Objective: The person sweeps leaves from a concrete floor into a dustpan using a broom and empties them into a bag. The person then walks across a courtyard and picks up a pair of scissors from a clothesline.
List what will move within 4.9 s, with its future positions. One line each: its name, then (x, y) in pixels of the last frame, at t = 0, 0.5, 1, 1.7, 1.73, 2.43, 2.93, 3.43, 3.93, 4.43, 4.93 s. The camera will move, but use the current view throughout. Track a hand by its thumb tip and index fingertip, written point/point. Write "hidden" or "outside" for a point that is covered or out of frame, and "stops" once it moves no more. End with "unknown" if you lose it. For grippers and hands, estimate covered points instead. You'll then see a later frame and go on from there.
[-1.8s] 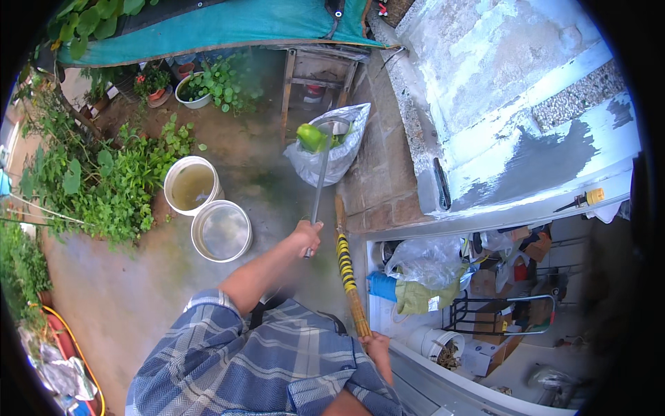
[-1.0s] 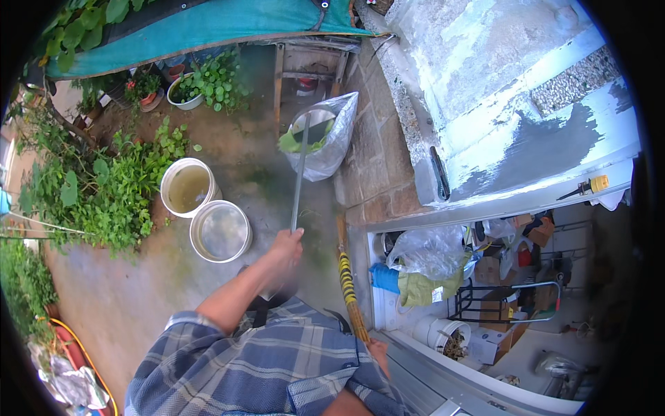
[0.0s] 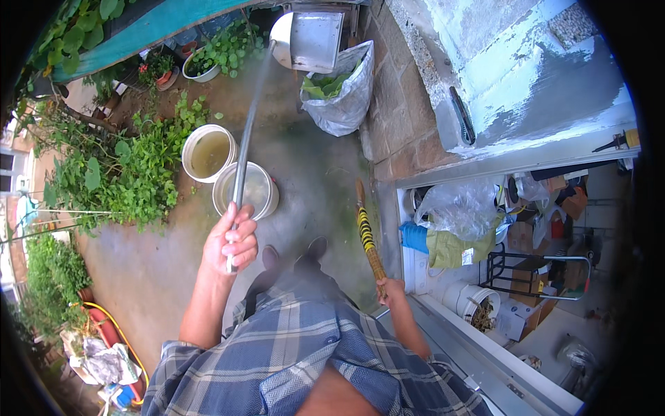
long-handled metal dustpan: (309, 42) (294, 173) (298, 230) (291, 231) (291, 232) (276, 244) (290, 235) (292, 129) (337, 76) (353, 64) (339, 93)
straw broom with yellow-black striped handle: (367, 234) (373, 236) (354, 180) (355, 209) (356, 206) (319, 262) (370, 238) (371, 242) (377, 259) (373, 245) (374, 235)
left hand: (232, 205)/(236, 222) (251, 266)/(248, 278) (288, 265)/(286, 272) (276, 279)/(278, 279) (275, 281)/(278, 282) (278, 279)/(276, 279) (275, 299)/(275, 298) (276, 328)/(268, 308) (351, 202)/(342, 198) (348, 232)/(341, 226) (337, 201)/(333, 200)
right hand: (377, 284)/(378, 284) (381, 289)/(383, 290) (371, 213)/(375, 214) (378, 259)/(380, 257) (379, 256)/(382, 254) (352, 297)/(357, 294) (386, 294)/(390, 295) (385, 297)/(388, 299) (391, 310)/(395, 312) (390, 299)/(394, 300) (392, 287)/(396, 291)

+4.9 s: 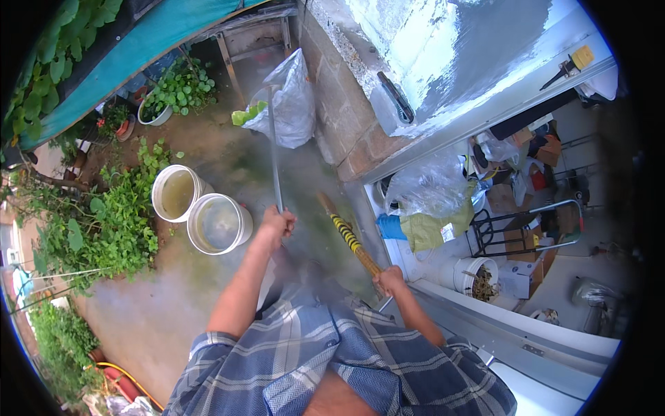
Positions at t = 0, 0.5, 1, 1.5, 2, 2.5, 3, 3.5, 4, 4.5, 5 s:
long-handled metal dustpan: (271, 109) (267, 103) (273, 105) (282, 102) (269, 99) (282, 106) (274, 96) (276, 85) (264, 102) (272, 126) (284, 128)
straw broom with yellow-black striped handle: (348, 235) (353, 211) (360, 199) stops
white woven sack: (288, 106) (288, 106) (288, 106) (288, 106) (288, 106) (288, 106) (269, 104) (270, 91) (272, 91) (266, 106) (272, 101)
bunch of green leaves: (248, 113) (248, 113) (248, 113) (248, 113) (248, 113) (248, 113) (230, 106) (241, 128) stops
left hand: (294, 212)/(290, 212) (274, 187)/(276, 193) (287, 184)/(288, 189) (351, 186)/(348, 190) (247, 183)/(246, 185) (253, 138)/(256, 144) (230, 118)/(235, 125) (237, 95)/(237, 103) (237, 106)/(235, 116) (233, 133)/(232, 144) (253, 140)/(244, 153)
right hand: (376, 281)/(381, 284) (383, 207)/(386, 211) (394, 171)/(397, 171) (327, 178)/(332, 180) (351, 196)/(356, 200) (353, 204)/(358, 207) (358, 189)/(366, 193) (354, 158)/(363, 163) (331, 158)/(340, 158) (328, 172)/(339, 173) (367, 202)/(377, 205)

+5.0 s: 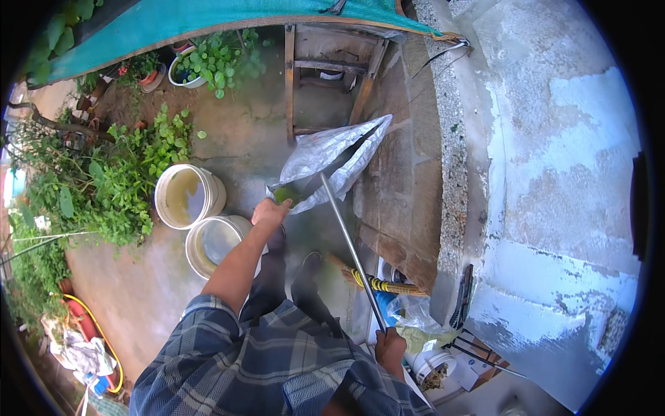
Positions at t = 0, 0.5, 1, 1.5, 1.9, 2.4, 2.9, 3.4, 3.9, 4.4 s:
long-handled metal dustpan: (331, 196) (344, 215) (316, 212) (325, 234) (327, 234) (339, 257) (339, 257) (339, 257) hidden hidden
white woven sack: (330, 159) (323, 174) (323, 174) (323, 174) (323, 174) (323, 174) (323, 174) (323, 174) (323, 174) hidden
left hand: (290, 202)/(274, 208) (228, 265)/(216, 268) (223, 280)/(219, 285) (216, 303)/(213, 306) (197, 306)/(195, 306) (224, 309)/(212, 284) (232, 319)/(224, 306) (171, 350)/(162, 336) (131, 354)/(121, 345) (98, 335)/(94, 331)
right hand: (378, 332)/(385, 337) (388, 317)/(394, 320) (390, 301)/(395, 301) (367, 255)/(367, 251) (374, 255)/(376, 244) (204, 323)/(187, 303) (191, 330)/(192, 319) (146, 366)/(148, 357) (112, 373)/(114, 365) (88, 356)/(88, 351)

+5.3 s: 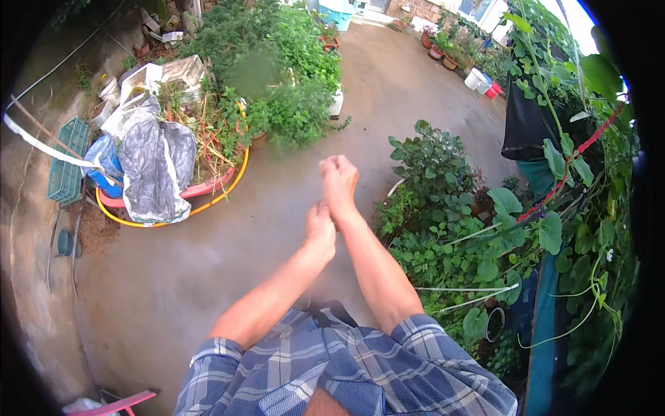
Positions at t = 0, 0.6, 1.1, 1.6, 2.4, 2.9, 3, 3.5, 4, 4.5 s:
left hand: (328, 201)/(332, 194) (388, 135)/(386, 129) (402, 96)/(399, 91) (426, 70)/(424, 68) (441, 38)/(442, 40) (448, 42)/(454, 37) (446, 42)/(448, 38) (468, 39)/(471, 43) (468, 46)/(468, 46) (473, 51)/(475, 53)
right hand: (326, 161)/(326, 166) (375, 136)/(372, 138) (390, 97)/(388, 101) (421, 88)/(420, 89) (444, 53)/(441, 51) (457, 44)/(454, 41) (459, 42)/(456, 42) (471, 54)/(468, 56) (469, 42)/(468, 43) (478, 46)/(478, 48)

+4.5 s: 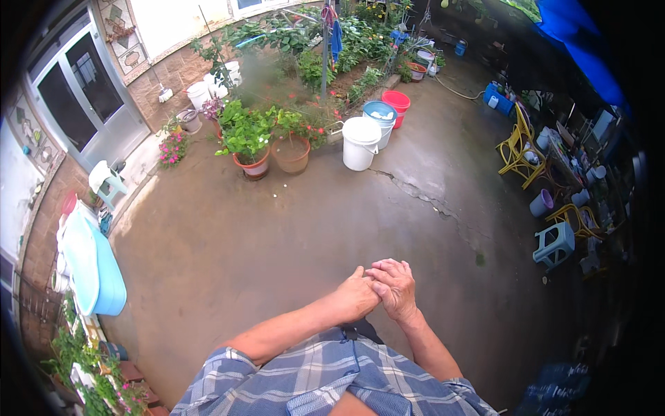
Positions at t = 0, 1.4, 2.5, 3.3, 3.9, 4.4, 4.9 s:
pink-handled scissors: hidden outside (333, 8) outside (321, 26) (309, 34) (279, 41)
left hand: (359, 310)/(376, 294) (270, 166)/(263, 168) (282, 154)/(282, 158) (278, 171)/(279, 174) (319, 54)/(322, 58) (311, 65)/(306, 65) (298, 76)/(293, 69)
right hand: (374, 281)/(375, 267) (347, 27)/(349, 23) (337, 19)/(337, 20) (342, 9)/(343, 8) (337, 57)/(333, 53) (320, 67)/(318, 68) (286, 68)/(279, 74)

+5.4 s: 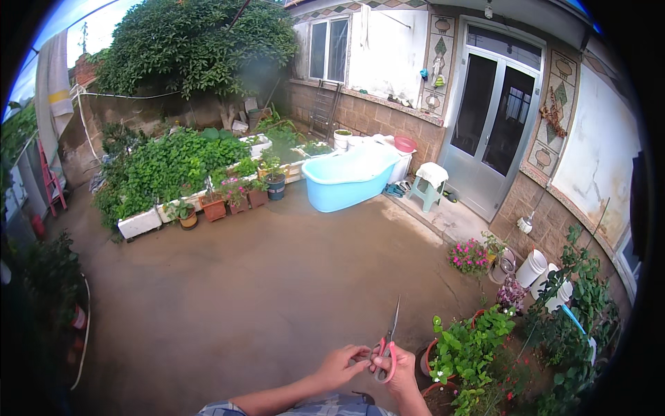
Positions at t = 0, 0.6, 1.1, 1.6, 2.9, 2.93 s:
pink-handled scissors: (389, 345) (335, 279) (259, 270) (150, 305) (76, 244) (73, 243)
left hand: (370, 363)/(370, 350) (269, 359)/(262, 362) outside outside (158, 374)/(162, 376) (157, 374)/(161, 376)
right hand: (375, 359)/(377, 352) (340, 303)/(335, 301) (274, 281)/(275, 293) (181, 321)/(183, 322) (98, 266)/(101, 265) (95, 265)/(97, 264)

